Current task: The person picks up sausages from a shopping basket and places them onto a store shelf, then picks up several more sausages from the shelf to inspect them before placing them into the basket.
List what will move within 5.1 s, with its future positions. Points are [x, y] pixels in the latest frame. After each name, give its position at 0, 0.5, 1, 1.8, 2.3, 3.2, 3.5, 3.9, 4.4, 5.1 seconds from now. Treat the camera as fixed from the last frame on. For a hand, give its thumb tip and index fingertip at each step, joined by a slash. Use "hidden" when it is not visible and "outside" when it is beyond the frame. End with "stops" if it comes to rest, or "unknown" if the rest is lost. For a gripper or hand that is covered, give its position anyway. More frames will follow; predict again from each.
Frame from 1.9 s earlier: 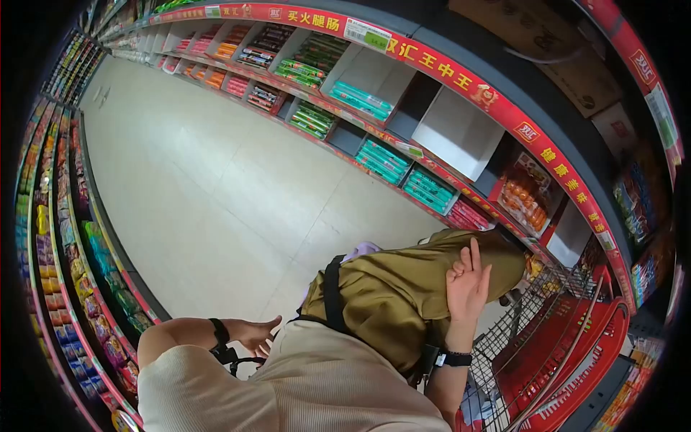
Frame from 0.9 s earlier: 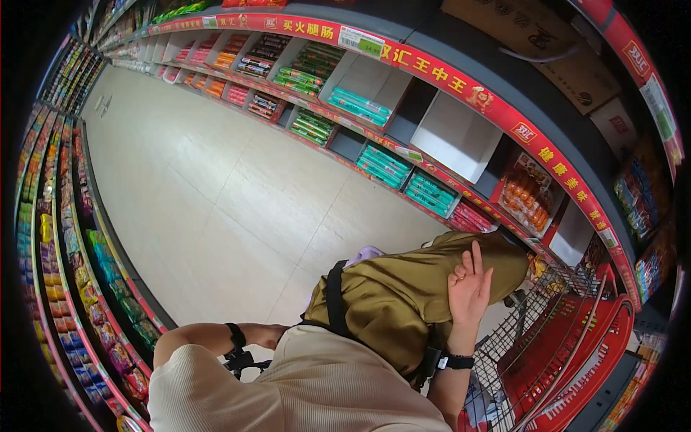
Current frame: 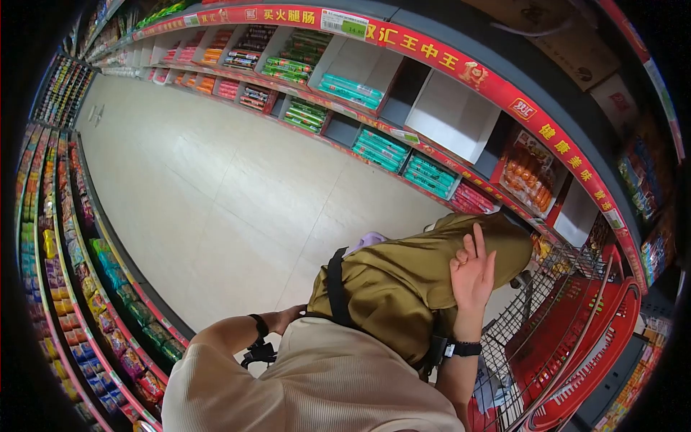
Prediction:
left hand: [312, 308]/[320, 317] [310, 308]/[324, 319] [305, 302]/[320, 316] [326, 277]/[322, 289] [328, 279]/[324, 289] [459, 195]/[458, 188] [475, 200]/[474, 192] [512, 202]/[511, 197] [630, 377]/[636, 362] unknown
right hand: [498, 250]/[478, 226] [490, 245]/[474, 226] [486, 232]/[470, 217] [487, 236]/[473, 220] [487, 234]/[473, 218] [490, 237]/[477, 219] [493, 242]/[480, 224] [497, 251]/[485, 229] [500, 270]/[490, 245] [498, 272]/[484, 245]

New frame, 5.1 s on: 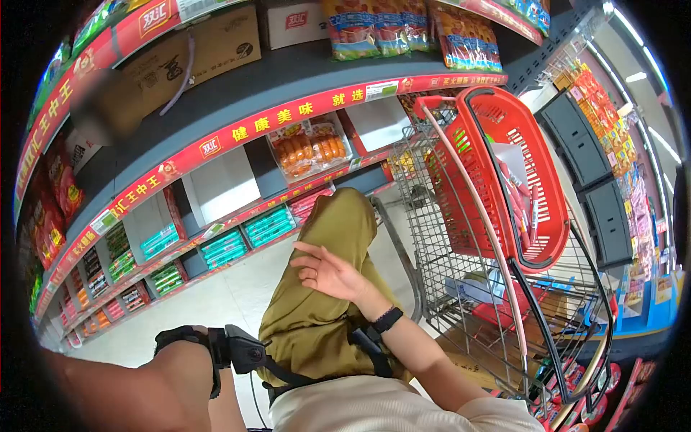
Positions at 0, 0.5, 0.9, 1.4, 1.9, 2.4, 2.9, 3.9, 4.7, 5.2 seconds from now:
pink sausage stick: hidden hidden hidden hidden hidden hidden hidden hidden [532, 160] [187, 202]
right hand: [325, 247]/[296, 245] [324, 247]/[296, 245] [326, 247]/[299, 245] [345, 239]/[322, 230] [468, 209]/[482, 203] [476, 251]/[482, 247] [465, 257]/[479, 248] [532, 229]/[531, 230] [533, 189]/[519, 206] [286, 207]/[274, 205]

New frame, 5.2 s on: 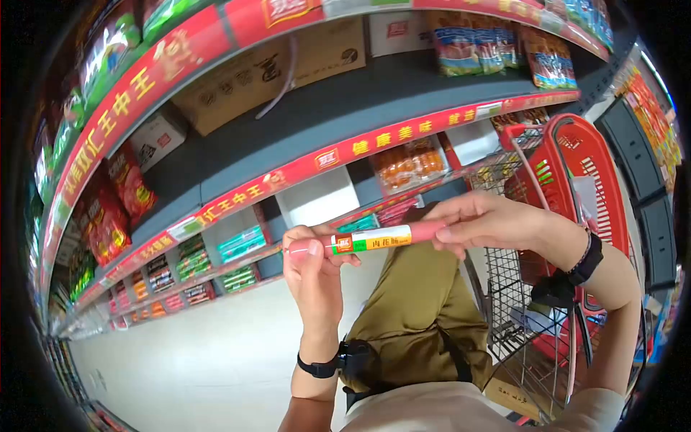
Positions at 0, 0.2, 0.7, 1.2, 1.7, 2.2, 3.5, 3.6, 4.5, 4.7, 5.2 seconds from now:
pink sausage stick: [367, 240] [344, 233] [319, 205] stops
pink sausage stick: hidden hidden hidden hidden hidden hidden [334, 234] [332, 230] [341, 224] [343, 224] [323, 215]
left hand: [313, 242]/[314, 236] [294, 244]/[288, 232] [296, 229]/[286, 214] [397, 214]/[396, 200] [592, 280]/[599, 261] [580, 284]/[587, 267] [307, 223]/[316, 221] [306, 219]/[314, 218] [312, 223]/[317, 221] [315, 226]/[318, 224] [310, 229]/[320, 228]
right hand: [446, 239]/[423, 233] [398, 217]/[388, 222] [356, 205]/[356, 210] [551, 141]/[535, 142] [575, 232]/[569, 226] [593, 213]/[586, 218] [374, 192]/[375, 202] [366, 192]/[367, 198] [373, 218]/[366, 213] [376, 218]/[368, 209] [370, 222]/[360, 214]

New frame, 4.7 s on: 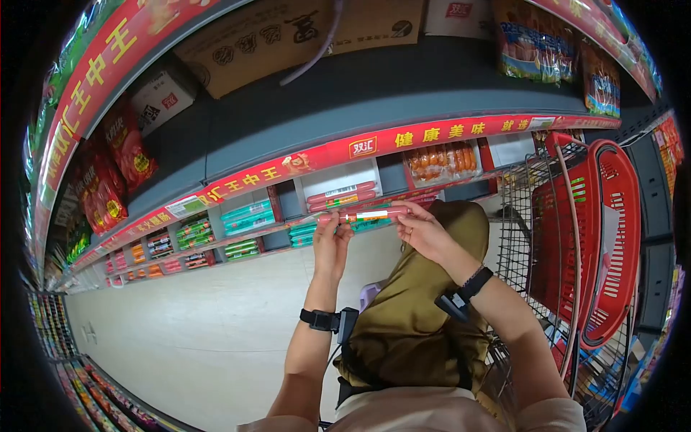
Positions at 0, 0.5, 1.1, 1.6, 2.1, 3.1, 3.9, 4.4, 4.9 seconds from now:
pink sausage stick: [364, 215] [342, 201] [344, 196] [344, 197] [345, 199] [345, 199] [345, 199] hidden hidden
pink sausage stick: hidden hidden hidden hidden hidden [651, 240] [354, 252] [337, 189] [338, 185]
pink sausage stick: hidden hidden hidden hidden hidden [641, 280] [454, 245] [394, 212] [386, 210]
left hand: [333, 214]/[336, 211] [326, 215]/[337, 213] [367, 196]/[356, 179] [371, 188]/[354, 168] [616, 299]/[624, 286] [613, 309]/[619, 283] [291, 252]/[309, 239] [306, 198]/[313, 194] [371, 232]/[373, 227]
right hand: [402, 215]/[395, 203] [395, 218]/[384, 207] [407, 217]/[399, 210] [414, 206]/[405, 199] [637, 220]/[627, 218] [642, 267]/[640, 252] [434, 215]/[420, 227] [380, 186]/[375, 189] [385, 184]/[373, 191]

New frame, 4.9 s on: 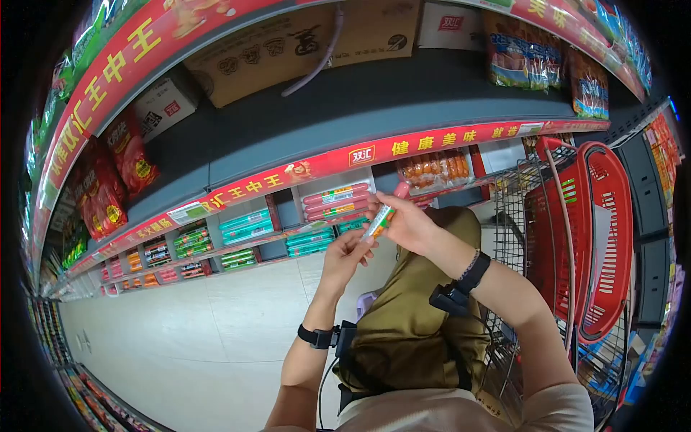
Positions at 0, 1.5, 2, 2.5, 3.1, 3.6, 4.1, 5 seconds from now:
pink sausage stick: [383, 216] [340, 208] [340, 206] [347, 206] hidden hidden hidden hidden
left hand: [369, 237]/[371, 233] [312, 213]/[320, 212] [327, 180]/[322, 177] [339, 182]/[323, 172] [552, 258]/[563, 247] [591, 311]/[599, 294] stops
right hand: [382, 191]/[370, 198] [365, 209]/[365, 210] [362, 206]/[366, 196] [362, 213]/[364, 204] [617, 206]/[602, 205] [592, 266]/[592, 265] [589, 265]/[592, 262] [597, 260]/[600, 254]

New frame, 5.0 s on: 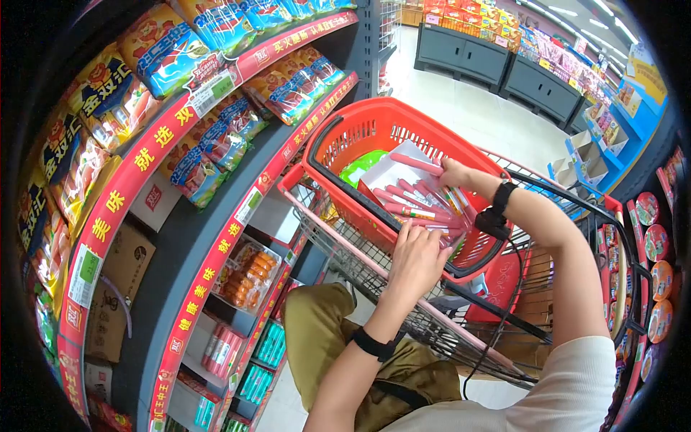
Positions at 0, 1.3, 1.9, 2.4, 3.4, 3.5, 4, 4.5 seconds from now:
pink sausage stick: [421, 165] [203, 379] [207, 396] [210, 391] [203, 361] [203, 361] [203, 361] hidden
pink sausage stick: [453, 201] [198, 392] [197, 413] [202, 413] [215, 380] [215, 378] [213, 365] [208, 371]
pink sausage stick: [464, 205] [213, 401] [206, 421] [210, 421] [221, 390] [217, 398] [214, 393] [220, 371]
left hand: [450, 249]/[439, 235] [219, 392]/[215, 375] [204, 408]/[202, 397] [207, 408]/[205, 397] [216, 378]/[218, 372] [215, 384]/[217, 381] [211, 383]/[211, 381] [217, 373]/[223, 366]
right hand: [437, 186]/[435, 177] [228, 390]/[218, 375] [228, 388]/[204, 380] [227, 378]/[219, 368] [226, 369]/[227, 365] [225, 365]/[229, 365] [221, 344]/[224, 338] [215, 362]/[226, 367]

